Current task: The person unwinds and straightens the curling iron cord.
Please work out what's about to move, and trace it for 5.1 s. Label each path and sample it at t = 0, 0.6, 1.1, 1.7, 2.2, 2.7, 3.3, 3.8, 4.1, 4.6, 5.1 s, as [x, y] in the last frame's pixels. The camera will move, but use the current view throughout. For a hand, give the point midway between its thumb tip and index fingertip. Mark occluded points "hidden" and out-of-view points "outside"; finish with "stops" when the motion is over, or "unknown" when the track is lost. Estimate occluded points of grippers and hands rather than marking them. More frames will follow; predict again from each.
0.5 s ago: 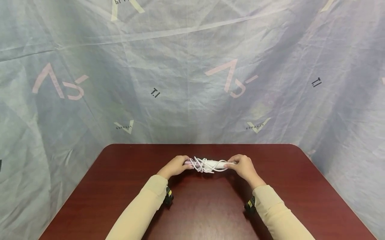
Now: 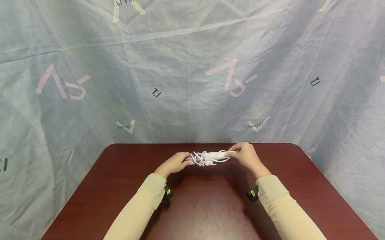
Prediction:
white and purple curling iron with cord: [210, 157] [208, 148] [206, 147] [208, 149] [209, 149] [209, 145] [211, 139] [211, 138] [211, 140] [213, 147] [211, 149]
left hand: [193, 162] [191, 159] [188, 159] [190, 163] [190, 161] [191, 157] [195, 151] [195, 150] [193, 152] [195, 156] [193, 159]
right hand: [228, 154] [233, 134] [236, 133] [234, 135] [235, 135] [227, 142] [206, 156] [192, 170] [194, 167] [211, 140] [228, 121]

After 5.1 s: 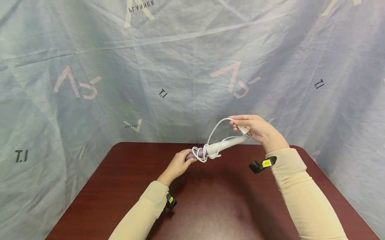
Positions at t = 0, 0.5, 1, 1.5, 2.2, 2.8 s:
white and purple curling iron with cord: [214, 148] [216, 150] [214, 139] [214, 137] [215, 143] [216, 152]
left hand: [196, 157] [196, 158] [194, 150] [194, 148] [197, 151] [196, 157]
right hand: [231, 121] [242, 127] [238, 156] [236, 180] [233, 167] [249, 128]

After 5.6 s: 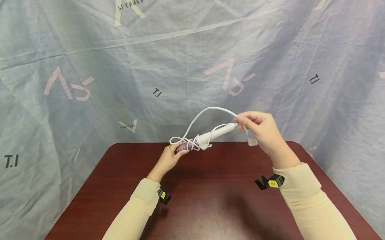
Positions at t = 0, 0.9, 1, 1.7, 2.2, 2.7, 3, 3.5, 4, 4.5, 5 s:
white and purple curling iron with cord: [205, 139] [195, 143] [192, 142] [187, 139] [190, 139] [191, 139] [192, 138] [196, 137] [198, 137] [195, 134] [196, 132]
left hand: [187, 149] [179, 154] [176, 153] [172, 152] [174, 152] [176, 151] [177, 150] [180, 149] [182, 149] [178, 146] [180, 145]
right hand: [237, 120] [260, 118] [263, 126] [264, 168] [270, 173] [252, 158] [242, 153] [223, 151] [194, 163] [195, 175] [203, 179]

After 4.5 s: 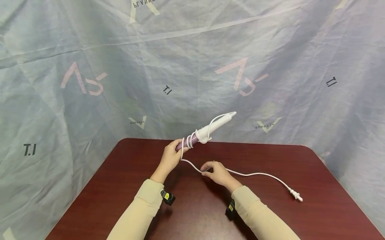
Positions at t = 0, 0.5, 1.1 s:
right hand: [201, 173] [209, 178] [224, 179]

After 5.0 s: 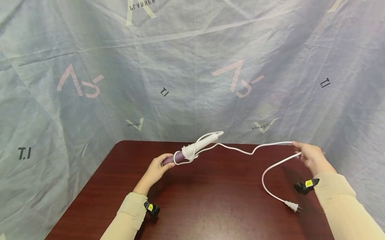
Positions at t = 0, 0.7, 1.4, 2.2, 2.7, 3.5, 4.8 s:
white and purple curling iron with cord: [191, 151] [189, 148] [191, 148] [194, 146] [196, 143] [198, 142] [198, 149]
left hand: [175, 161] [173, 159] [175, 159] [178, 157] [179, 155] [182, 154] [181, 158]

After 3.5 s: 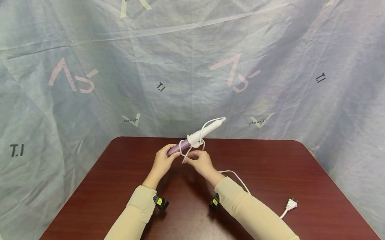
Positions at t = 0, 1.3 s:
right hand: [186, 159] [209, 138]

